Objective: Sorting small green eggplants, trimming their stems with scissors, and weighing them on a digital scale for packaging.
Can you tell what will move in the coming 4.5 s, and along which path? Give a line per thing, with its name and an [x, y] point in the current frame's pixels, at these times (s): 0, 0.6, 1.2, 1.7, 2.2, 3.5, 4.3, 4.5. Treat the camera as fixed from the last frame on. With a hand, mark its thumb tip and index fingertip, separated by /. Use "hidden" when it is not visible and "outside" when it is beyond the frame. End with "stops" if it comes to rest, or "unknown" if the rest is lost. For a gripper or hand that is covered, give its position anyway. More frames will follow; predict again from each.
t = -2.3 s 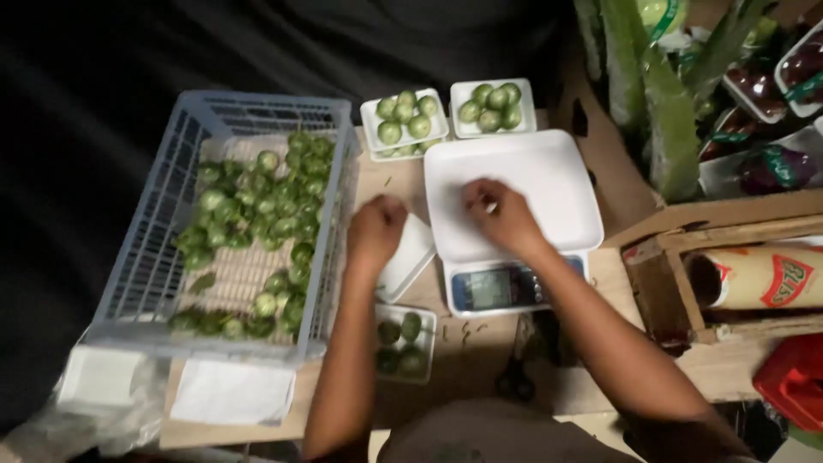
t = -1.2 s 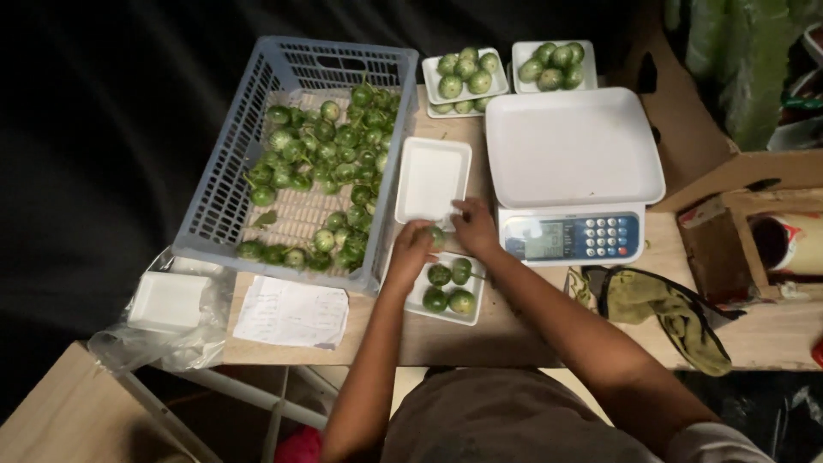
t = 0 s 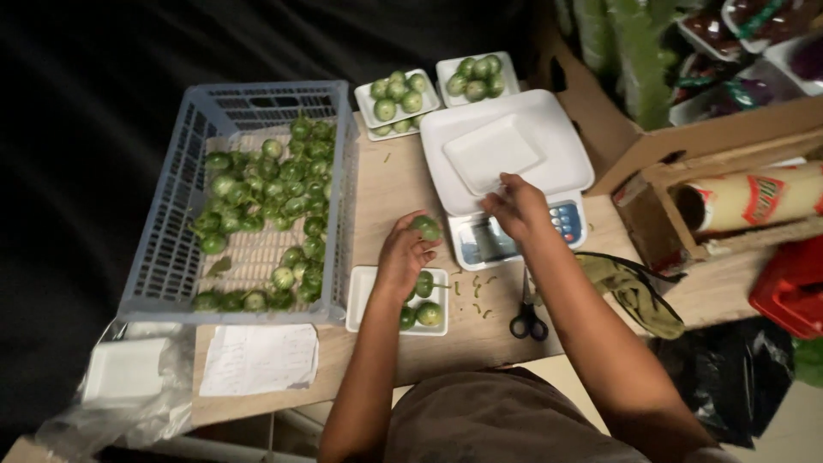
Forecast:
black-handled scissors: [527, 309] [527, 309] [527, 309] [527, 309] [527, 309] [533, 308] [523, 301] [513, 299]
small round green eggplant: [426, 229] [389, 283] [382, 288] stops
striped green eggplant: hidden hidden hidden hidden [306, 165] [458, 228] [487, 248] [492, 256]
left hand: [420, 233]/[423, 213] [392, 292]/[380, 283] [292, 210]/[287, 207] [333, 192]/[332, 189] [302, 147]/[308, 152] [466, 214]/[461, 209] [491, 241]/[495, 227] [502, 264]/[498, 238]
right hand: [501, 173]/[501, 184] [405, 252]/[397, 244] [326, 200]/[313, 194] [330, 163]/[320, 151] [314, 167]/[305, 145] [534, 330]/[547, 318] [520, 319]/[509, 316] [508, 316]/[499, 317]

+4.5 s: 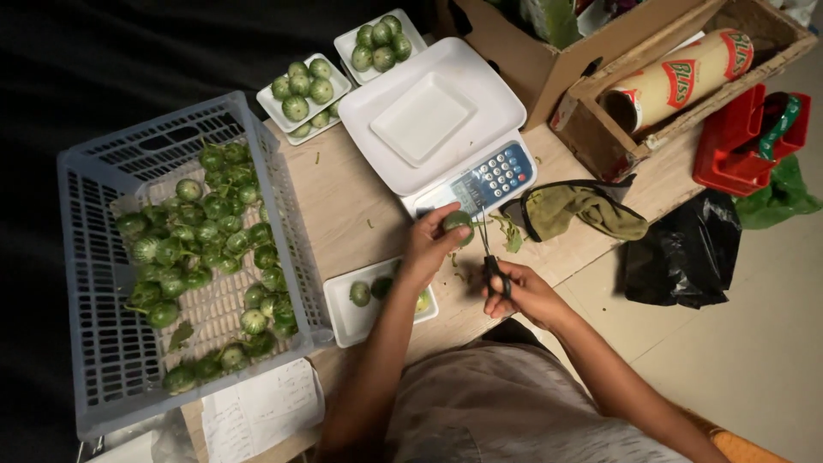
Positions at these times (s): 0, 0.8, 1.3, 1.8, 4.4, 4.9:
black-handled scissors: [490, 261] [502, 275] [505, 275] [515, 266] [449, 281] hidden
striped green eggplant: [457, 226] [480, 242] [480, 251] [470, 218] [415, 129] [415, 129]
left hand: [468, 232]/[456, 206] [493, 249]/[485, 220] [494, 254]/[489, 228] [480, 217]/[473, 199] [212, 236]/[175, 245] [192, 243]/[137, 223]
right hand: [491, 279]/[483, 282] [492, 278]/[494, 294] [501, 270]/[492, 291] [504, 282]/[514, 280] [340, 96]/[348, 99] [217, 235]/[181, 195]

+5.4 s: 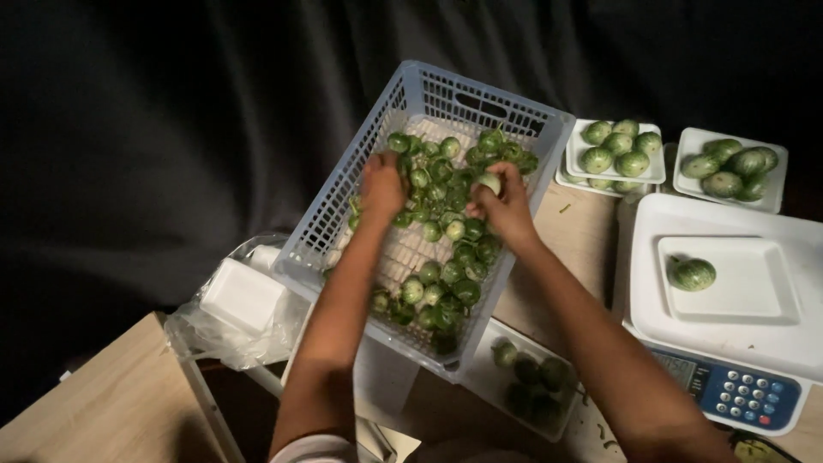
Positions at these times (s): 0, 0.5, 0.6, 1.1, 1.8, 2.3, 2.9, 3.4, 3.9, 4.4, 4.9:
pale striped green eggplant: [487, 186] [498, 180] [497, 180] [501, 182] hidden hidden hidden hidden hidden [498, 224] [654, 333]
tiny green eggplant: hidden hidden hidden hidden [465, 187] [480, 181] [479, 183] [484, 189] [486, 185] [485, 210] [568, 333]
round striped green eggplant: hidden hidden hidden hidden hidden hidden hidden hidden [427, 199] [457, 227] hidden
left hand: [403, 181]/[392, 157] [422, 165]/[399, 142] [421, 159]/[395, 140] [418, 187]/[417, 192] [450, 177]/[450, 181] [423, 212]/[424, 203] [427, 180]/[449, 157] [410, 231]/[409, 208] [423, 212]/[427, 195] [479, 205]/[473, 202] [577, 348]/[573, 329]
right hand: [479, 185]/[490, 170] [492, 177]/[488, 163] [492, 177]/[488, 162] [494, 177]/[490, 165] [457, 199]/[460, 169] [469, 191]/[471, 169] [471, 192]/[471, 167] [475, 201]/[475, 175] [476, 197]/[478, 174] [481, 222]/[480, 186] [670, 317]/[650, 299]

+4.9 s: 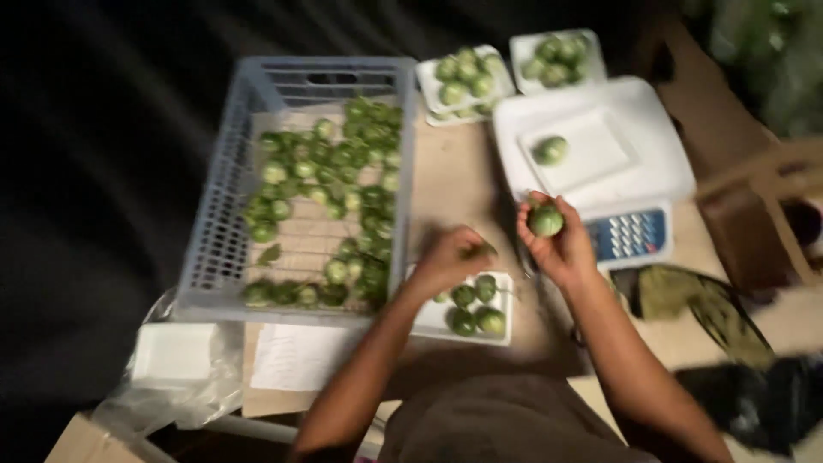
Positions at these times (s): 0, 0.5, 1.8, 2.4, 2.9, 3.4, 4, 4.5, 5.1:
black-handled scissors: [540, 293] hidden [607, 323] [608, 359] [602, 346] [611, 349] stops
pale striped green eggplant: [545, 220] [594, 300] [579, 349] [586, 318] [596, 327] [600, 328] [592, 322] [588, 148] [575, 142]
tiny green eggplant: [481, 251] hidden [550, 305] stops
left hand: [490, 260]/[484, 246] [549, 317]/[546, 285] [578, 353]/[558, 317] [580, 327]/[580, 291] [576, 329]/[600, 301] [577, 328]/[604, 305] [578, 328]/[591, 301] [573, 164]/[579, 133] [567, 156]/[569, 120]
right hand: [551, 201]/[532, 193] [590, 301]/[591, 280] [601, 348]/[610, 335] [599, 375]/[588, 368] [596, 353]/[583, 361] [601, 355]/[592, 366] [590, 363]/[591, 368] [586, 372]/[589, 365] [596, 369]/[593, 355]

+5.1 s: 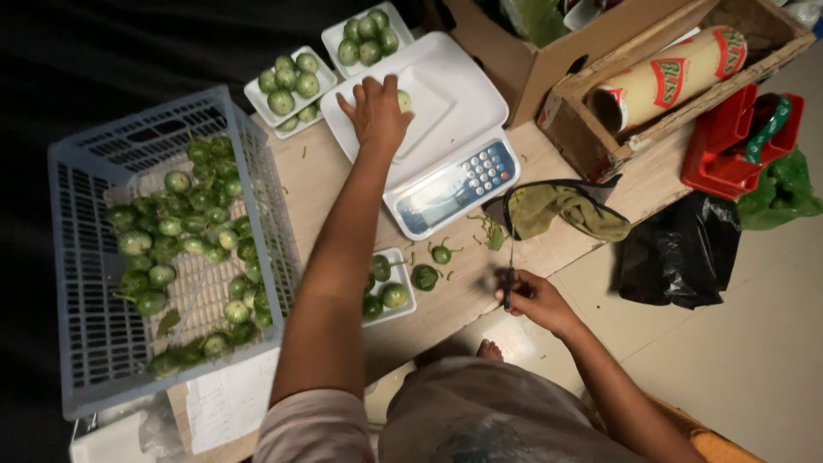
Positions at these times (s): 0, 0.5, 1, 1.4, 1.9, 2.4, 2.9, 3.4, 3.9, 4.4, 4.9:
black-handled scissors: [511, 274] [486, 273] [488, 276] [492, 276] [490, 277] [505, 267] [503, 273] [520, 271] [506, 269] [491, 282] [496, 281]
tiny green eggplant: [441, 255] [441, 255] [441, 255] [441, 255] [441, 255] [441, 255] [441, 255] [441, 255] [448, 251] [455, 247] [474, 255]
round striped green eggplant: [424, 277] [439, 258] [457, 237] [469, 250] [468, 252] [480, 255] [431, 142] [432, 107] [425, 110] stops
left hand: [410, 116]/[394, 83] [438, 290]/[429, 263] [462, 251]/[448, 222] [471, 258]/[465, 231] [466, 259]/[472, 230] [474, 265]/[480, 238] [439, 155]/[427, 127] [427, 115]/[431, 95] [461, 254]/[459, 233] [462, 256]/[459, 232] [479, 266]/[475, 239]
right hand: [497, 293]/[497, 282] [476, 289]/[478, 288] [482, 294]/[476, 292] [486, 292]/[483, 297] [484, 286]/[483, 299] [495, 274]/[496, 285] [495, 273]/[490, 289] [514, 274]/[506, 291] [498, 271]/[492, 288] [482, 290]/[481, 303] [486, 289]/[486, 302]

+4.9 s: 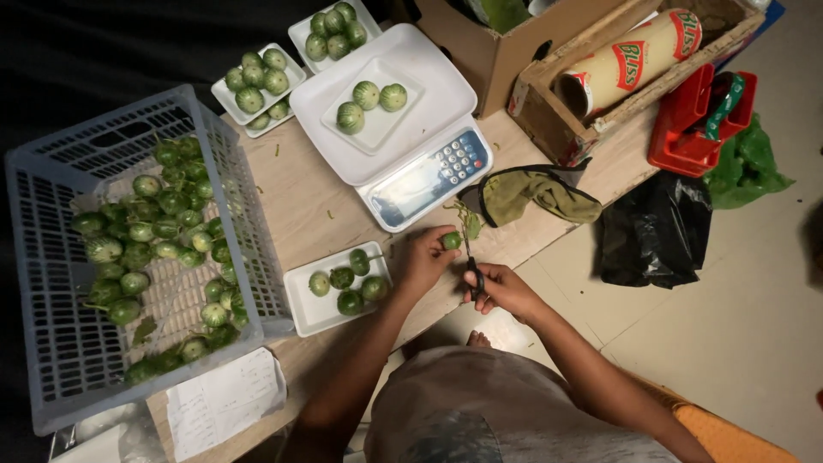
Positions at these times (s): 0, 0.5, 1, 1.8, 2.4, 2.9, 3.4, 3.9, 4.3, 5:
black-handled scissors: [472, 264] [472, 258] [472, 256] [471, 256] [473, 256] [473, 259] [474, 260] [453, 252] [424, 258] [424, 258]
tiny green eggplant: [450, 240] [449, 238] [452, 238] [451, 238] [449, 237] [382, 136] [376, 129] [370, 123] stops
left hand: [456, 252]/[451, 225] [456, 248]/[451, 221] [460, 250]/[455, 224] [458, 250]/[454, 225] [456, 247]/[449, 223] [388, 147]/[378, 124] [383, 130]/[383, 110] [346, 206]/[342, 185] [121, 252]/[128, 249] [161, 268]/[152, 260]
right hand: [462, 272]/[464, 286] [466, 262]/[466, 282] [465, 260]/[466, 280] [464, 259]/[463, 278] [463, 262]/[467, 274] [463, 272]/[466, 279] [469, 276]/[472, 281] [459, 267]/[468, 256] [369, 260]/[370, 253] [209, 298]/[198, 296]

